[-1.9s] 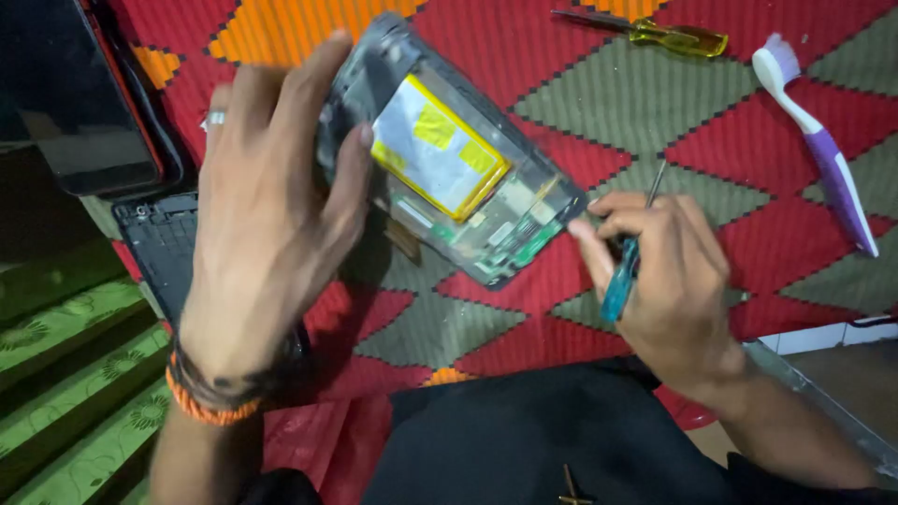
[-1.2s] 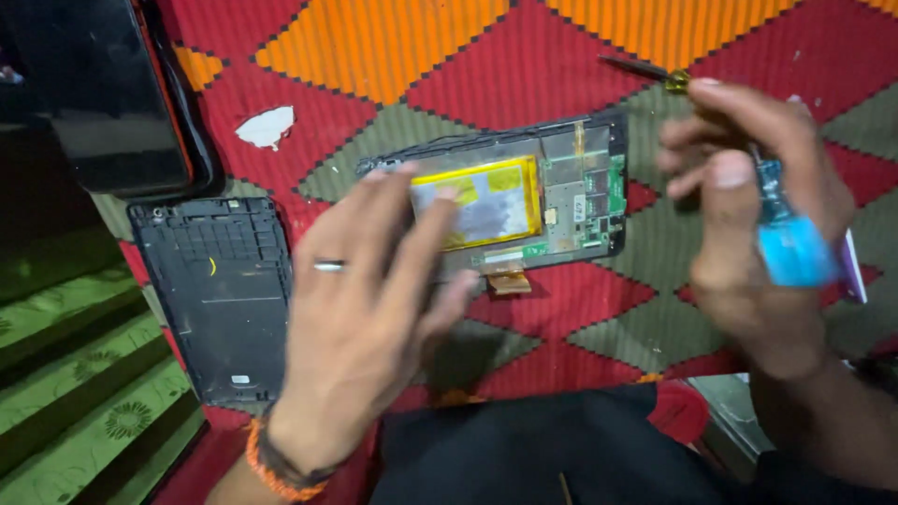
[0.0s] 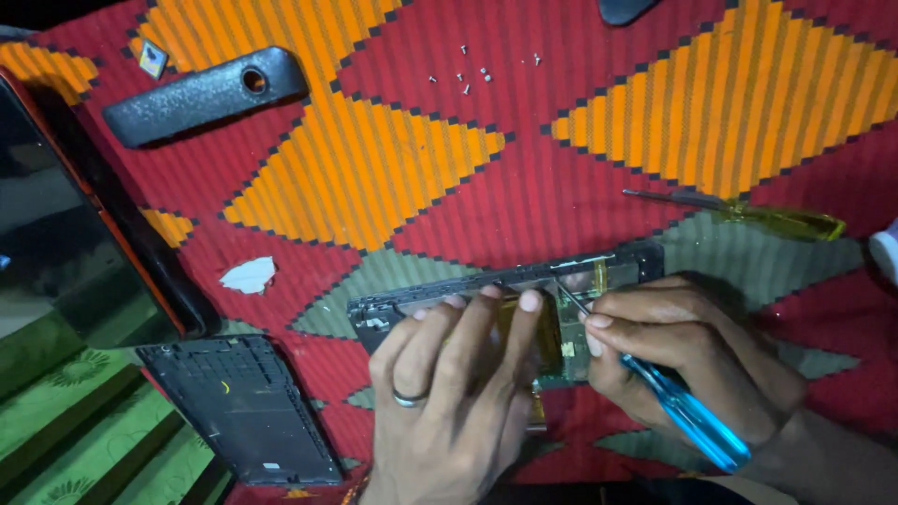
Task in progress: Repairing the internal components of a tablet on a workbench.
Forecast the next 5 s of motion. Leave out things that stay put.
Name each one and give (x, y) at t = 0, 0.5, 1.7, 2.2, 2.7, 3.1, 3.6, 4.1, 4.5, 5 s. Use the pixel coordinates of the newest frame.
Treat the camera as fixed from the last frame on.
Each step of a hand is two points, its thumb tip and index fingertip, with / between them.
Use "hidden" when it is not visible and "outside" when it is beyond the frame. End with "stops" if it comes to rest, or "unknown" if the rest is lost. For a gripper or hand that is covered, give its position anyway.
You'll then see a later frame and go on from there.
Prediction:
blue-handled screwdriver: (657, 384) (664, 373) (677, 374) (677, 376) (669, 376) (671, 373) stops
left hand: (525, 362)/(530, 300) (538, 356)/(557, 302) (539, 354)/(555, 303) (543, 350)/(554, 307) (538, 349)/(555, 302) (538, 344)/(554, 301) (534, 341)/(551, 294) (537, 349)/(549, 300) (541, 355)/(550, 303) (540, 373)/(548, 302)
right hand: (589, 331)/(609, 318) (594, 341)/(616, 315) (602, 342)/(628, 317) (607, 353)/(614, 321) (600, 352)/(632, 320) (601, 345)/(625, 320) (599, 341)/(619, 321) (593, 341)/(621, 319) (595, 339)/(611, 319) (590, 323)/(610, 316)

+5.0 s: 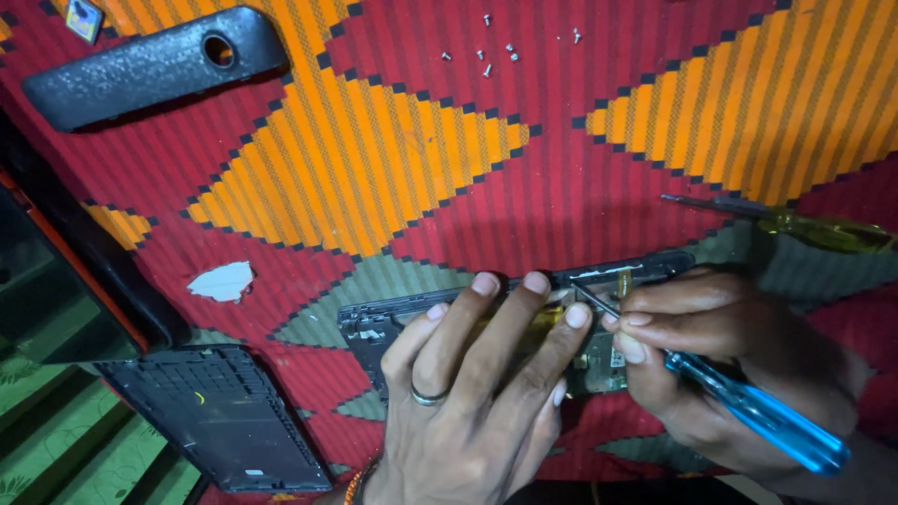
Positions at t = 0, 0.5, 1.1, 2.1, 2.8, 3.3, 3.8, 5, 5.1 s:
blue-handled screwdriver: (709, 380) (707, 379) (705, 367) (723, 365) (704, 377) (712, 372) (710, 377) (697, 374) (696, 373)
left hand: (563, 383)/(577, 309) (561, 382)/(577, 311) (561, 385)/(575, 312) (564, 384)/(575, 310) (561, 381)/(575, 307) (560, 374)/(572, 308) (555, 363)/(579, 307) (554, 352)/(581, 305) (557, 355)/(583, 306)

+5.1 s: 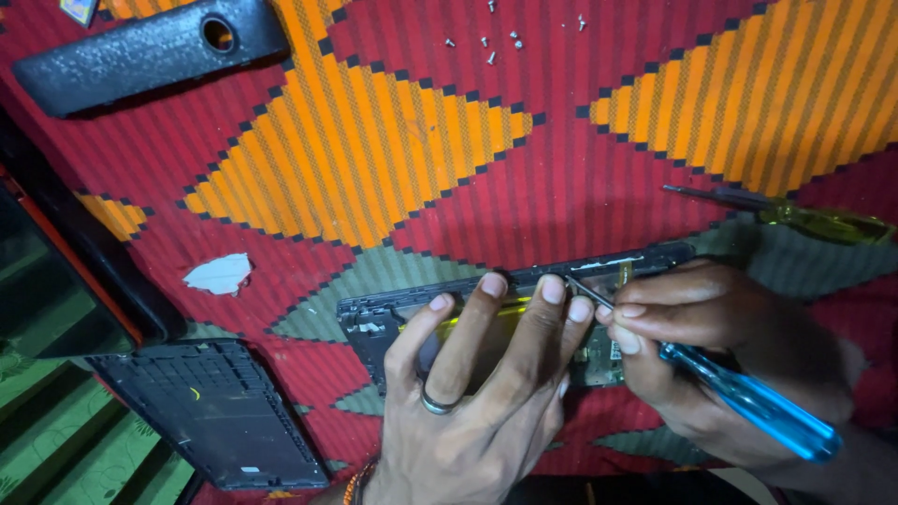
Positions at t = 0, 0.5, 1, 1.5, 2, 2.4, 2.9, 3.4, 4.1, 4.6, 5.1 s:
blue-handled screwdriver: (702, 369) (690, 377) (694, 375) (696, 369) (708, 367) (712, 364) (725, 366) (723, 365) stops
right hand: (611, 322)/(635, 318) (617, 341)/(633, 316) (614, 332)/(630, 320) (610, 329)/(642, 310) (611, 337)/(642, 314) (620, 326)/(647, 305) (626, 339)/(645, 314) (631, 327)/(652, 321) (623, 324)/(658, 305) (621, 330)/(649, 307) (622, 315)/(598, 289)

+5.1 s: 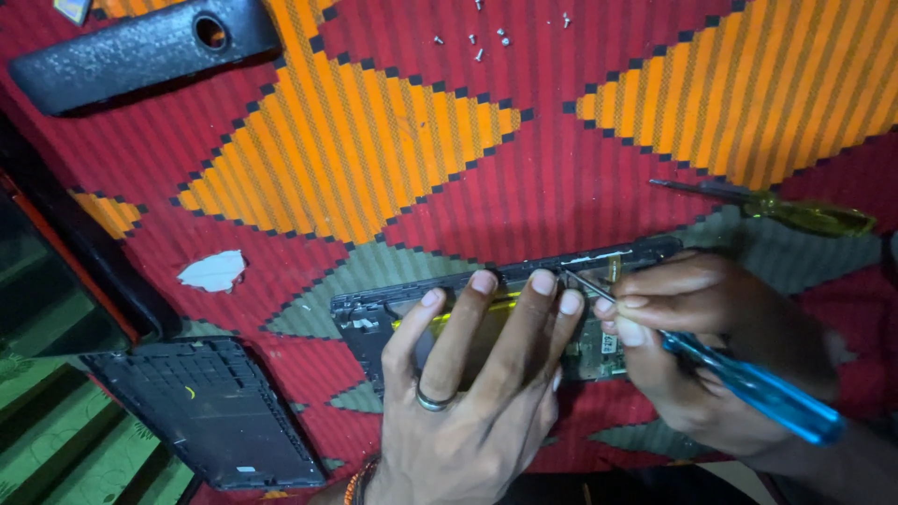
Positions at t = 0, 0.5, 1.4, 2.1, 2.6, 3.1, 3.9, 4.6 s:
blue-handled screwdriver: (703, 358) (691, 365) (688, 418) (668, 390) (680, 387) (677, 382) (664, 374) (656, 372)
left hand: (553, 358)/(575, 299) (557, 359)/(573, 301) (509, 360)/(519, 309) (506, 332)/(524, 311) (514, 337)/(532, 318) (513, 338)/(526, 322) (515, 348)/(531, 313) (513, 337)/(527, 314)
right hand: (611, 312)/(587, 287) (606, 333)/(634, 307) (610, 371)/(629, 351) (599, 325)/(618, 325) (602, 328)/(621, 319) (597, 323)/(620, 321) (585, 310)/(608, 317) (576, 323)/(594, 314)

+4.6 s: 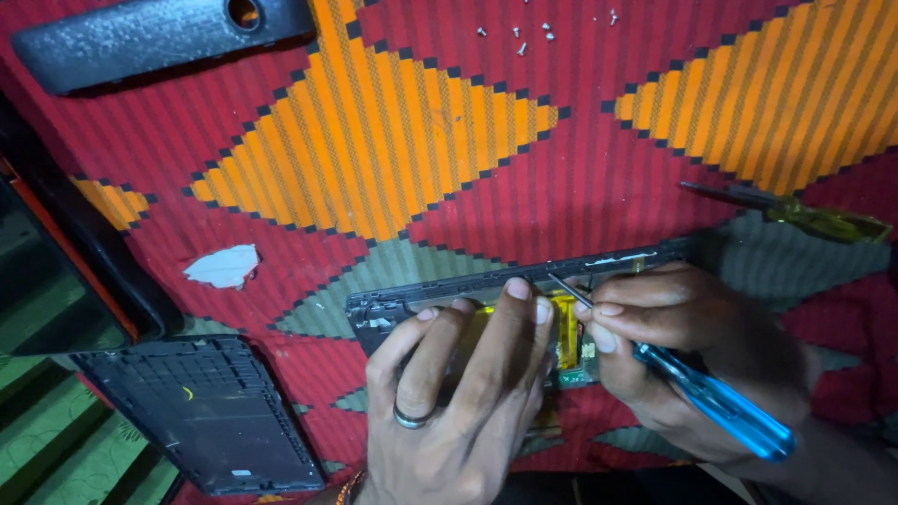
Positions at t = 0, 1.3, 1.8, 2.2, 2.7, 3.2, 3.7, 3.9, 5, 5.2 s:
opened tablet with yellow-edged battery: (522, 324) (520, 324) (521, 324) (518, 326) (540, 324) stops
blue-handled screwdriver: (672, 369) (662, 370) (660, 370) (652, 367) (778, 416) (648, 390) (637, 391) (635, 388) (631, 381) (627, 380)
left hand: (528, 333)/(546, 309) (531, 336)/(548, 306) (530, 343)/(550, 307) (536, 348)/(541, 305) (522, 342)/(529, 312) (497, 351)/(494, 310) stops
right hand: (588, 320)/(610, 310) (583, 311)/(598, 316) (586, 301)/(598, 313) (553, 322)/(552, 304) (699, 375)/(710, 349) (592, 342)/(617, 332) (571, 331)/(603, 327) (570, 330)/(603, 327) (561, 343)/(595, 327) (557, 330)/(592, 326)

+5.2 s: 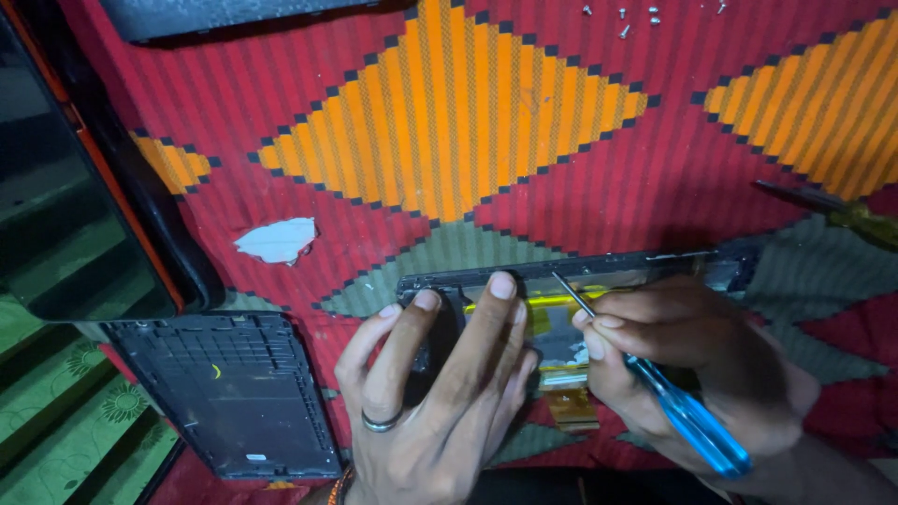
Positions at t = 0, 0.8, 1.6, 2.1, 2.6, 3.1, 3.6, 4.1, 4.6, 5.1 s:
blue-handled screwdriver: (652, 379) (654, 380) (652, 381) (649, 380) (649, 380) (662, 372) (671, 373) (655, 373) (647, 372) (645, 371)
left hand: (524, 345)/(523, 310) (523, 346)/(523, 314) (519, 339)/(525, 316) (517, 336)/(528, 288) (520, 336)/(532, 284) (518, 328)/(531, 281) (516, 331)/(526, 283) (516, 335)/(523, 284) (517, 333)/(511, 283) (522, 331)/(491, 294)
right hand: (581, 327)/(619, 324) (579, 324)/(615, 324) (575, 328)/(621, 322) (579, 326)/(616, 329) (578, 323)/(611, 323) (615, 319)/(628, 311) (613, 313)/(634, 316) (584, 323)/(622, 315) (570, 327)/(605, 320) (581, 323)/(605, 307)

